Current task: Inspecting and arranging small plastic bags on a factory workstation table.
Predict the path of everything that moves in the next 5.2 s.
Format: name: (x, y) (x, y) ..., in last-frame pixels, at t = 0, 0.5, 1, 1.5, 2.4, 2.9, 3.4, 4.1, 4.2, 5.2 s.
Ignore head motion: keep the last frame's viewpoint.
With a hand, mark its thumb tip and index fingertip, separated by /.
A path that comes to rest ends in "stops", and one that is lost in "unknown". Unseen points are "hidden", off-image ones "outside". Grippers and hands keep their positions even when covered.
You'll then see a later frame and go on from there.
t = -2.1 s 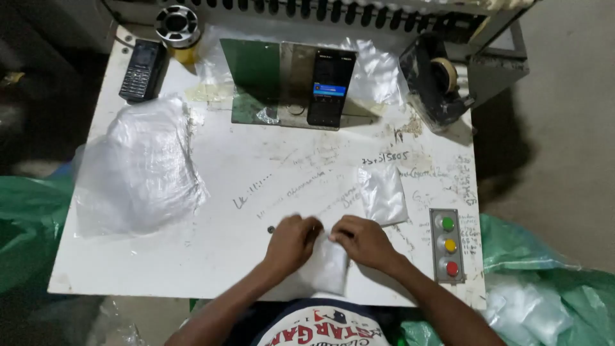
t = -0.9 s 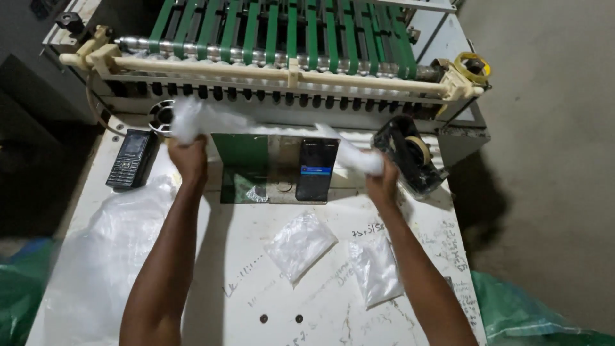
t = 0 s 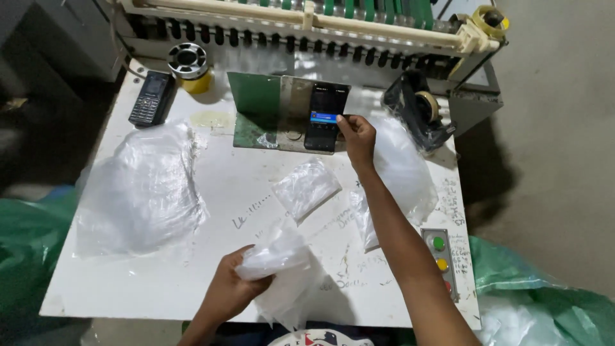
bundle of clear plastic bags: (282, 269) (298, 273) (343, 247) (310, 253) (328, 275) (332, 276) (336, 282) (327, 277) (332, 274) (332, 242)
single clear plastic bag: hidden hidden hidden hidden hidden hidden (161, 219) (316, 249) (315, 251) (321, 234)
left hand: (276, 276)/(275, 269) (295, 258)/(294, 243) (319, 249)/(317, 243) (300, 251)/(287, 232) (229, 244)/(204, 219) (149, 196)/(127, 180) (163, 212)/(159, 212) (288, 264)/(284, 257) (285, 265)/(286, 263) (311, 240)/(313, 239)
right hand: (339, 117)/(340, 123) (305, 264)/(298, 249) (334, 234)/(337, 234) (316, 300)/(334, 241) (325, 282)/(324, 257) (331, 279)/(328, 259) (330, 291)/(327, 268) (334, 283)/(323, 268) (341, 276)/(331, 260) (335, 247)/(335, 234)

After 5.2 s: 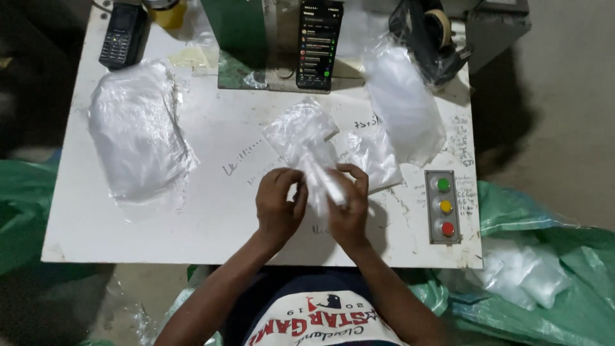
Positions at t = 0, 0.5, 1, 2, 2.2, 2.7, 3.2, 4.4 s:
bundle of clear plastic bags: (324, 181) (299, 172) (291, 193) (306, 249) (305, 251) (278, 206) (274, 186) (255, 120)
single clear plastic bag: (312, 173) (298, 170) hidden hidden hidden hidden hidden hidden
left hand: (301, 179)/(303, 177) (319, 216)/(322, 208) (309, 219)/(301, 188) (295, 229)/(296, 217) (296, 230)/(289, 231) (268, 211)/(268, 215) (273, 202)/(270, 199) (231, 151)/(205, 132)
right hand: (327, 185)/(327, 172) (320, 187)/(312, 203) (310, 219)/(302, 200) (313, 216)/(306, 211) (308, 227)/(312, 221) (477, 58)/(472, 62) (467, 69)/(471, 78) (396, 111)/(434, 99)

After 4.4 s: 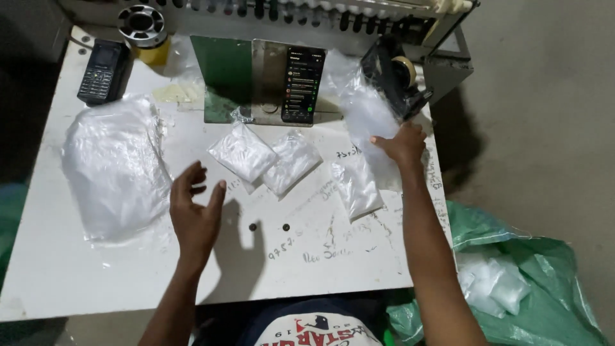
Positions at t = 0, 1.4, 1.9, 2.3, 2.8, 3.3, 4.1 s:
bundle of clear plastic bags: (373, 130) (297, 236) (284, 226) (278, 232) (311, 238) (397, 207) (329, 244)
single clear plastic bag: hidden hidden hidden hidden (133, 191) (280, 212) (291, 222)
left hand: (225, 183)/(199, 165) (293, 247)/(291, 244) (266, 218)/(259, 205) (272, 226)/(267, 222) (136, 199)/(114, 198) (266, 211)/(274, 214) (282, 236)/(272, 234)
right hand: (372, 138)/(404, 126) (309, 263)/(300, 240) (295, 261)/(279, 225) (280, 256)/(288, 230) (320, 233)/(322, 212) (402, 208)/(416, 199) (329, 248)/(319, 220)

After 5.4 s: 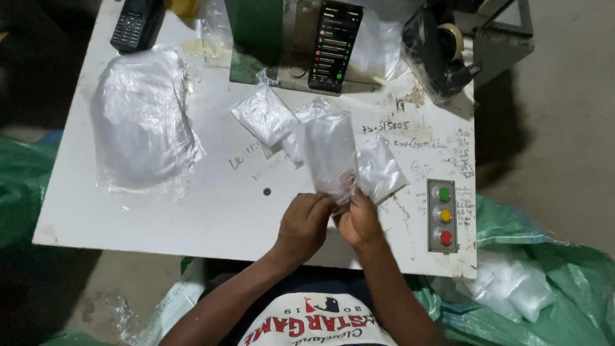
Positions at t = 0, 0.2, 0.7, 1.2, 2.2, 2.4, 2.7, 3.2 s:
bundle of clear plastic bags: (331, 157) (313, 169) (303, 197) (301, 198) (309, 251) (310, 249) (307, 236) (273, 192)
left hand: (332, 204)/(335, 201) (328, 212)/(330, 212) (304, 217)/(307, 189) (325, 218)/(325, 219) (304, 231)/(297, 227) (306, 225)/(296, 224) (293, 223)/(289, 226) (274, 211)/(270, 206)
right hand: (349, 180)/(338, 179) (339, 193)/(321, 199) (329, 189)/(322, 169) (358, 182)/(351, 161) (313, 230)/(312, 223) (317, 224)/(323, 225) (384, 197)/(364, 178) (474, 53)/(491, 70)

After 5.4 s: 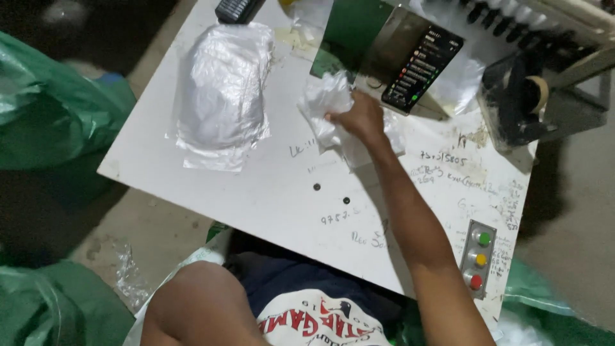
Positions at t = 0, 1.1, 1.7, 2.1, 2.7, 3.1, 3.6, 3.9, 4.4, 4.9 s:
small packet of folded plastic bags: (363, 149) (369, 136) (354, 75) (359, 83) stops
bundle of clear plastic bags: (309, 19) (309, 19) (309, 19) (312, 9) outside (331, 122) (360, 207) (366, 193) (357, 186) (360, 191)
bundle of clear plastic bags: (463, 82) (463, 82) (463, 82) (458, 77) (475, 89) (461, 141) stops
right hand: (329, 119)/(344, 99) (490, 274)/(502, 269) (428, 181)/(434, 174) (467, 75)/(476, 92) (459, 102)/(473, 108) (414, 189)/(423, 155) (374, 196)/(374, 191) (386, 203)/(376, 200) (346, 219)/(351, 184) (351, 216)/(368, 189)

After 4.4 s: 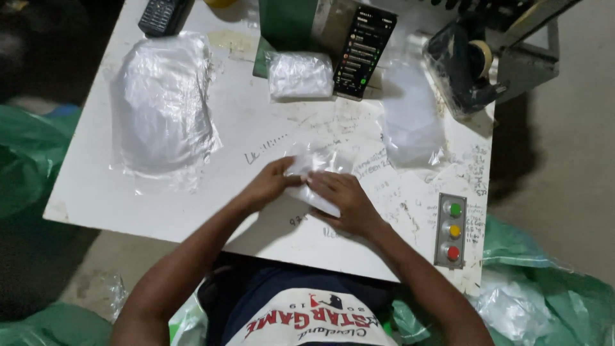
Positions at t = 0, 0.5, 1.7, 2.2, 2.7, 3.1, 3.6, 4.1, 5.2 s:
bundle of clear plastic bags: (319, 181) (323, 185) (438, 212) (381, 209) (361, 211) (366, 194) (353, 164) (312, 202) (329, 234)
single clear plastic bag: hidden hidden (342, 205) (334, 191) (339, 194) (349, 176) (354, 159) hidden hidden
left hand: (309, 178)/(303, 159) (317, 182)/(309, 179) (315, 180)/(324, 186) (308, 186)/(306, 185) (331, 198)/(331, 192) (333, 196)/(337, 189) (352, 213)/(356, 210) (317, 209)/(319, 184) (317, 198)/(322, 202)
right hand: (312, 215)/(311, 180) (315, 212)/(329, 182) (430, 217)/(450, 211) (375, 224)/(381, 205) (370, 219)/(374, 205) (369, 206)/(371, 187) (353, 201)/(351, 206) (325, 186)/(318, 193) (338, 244)/(341, 230)

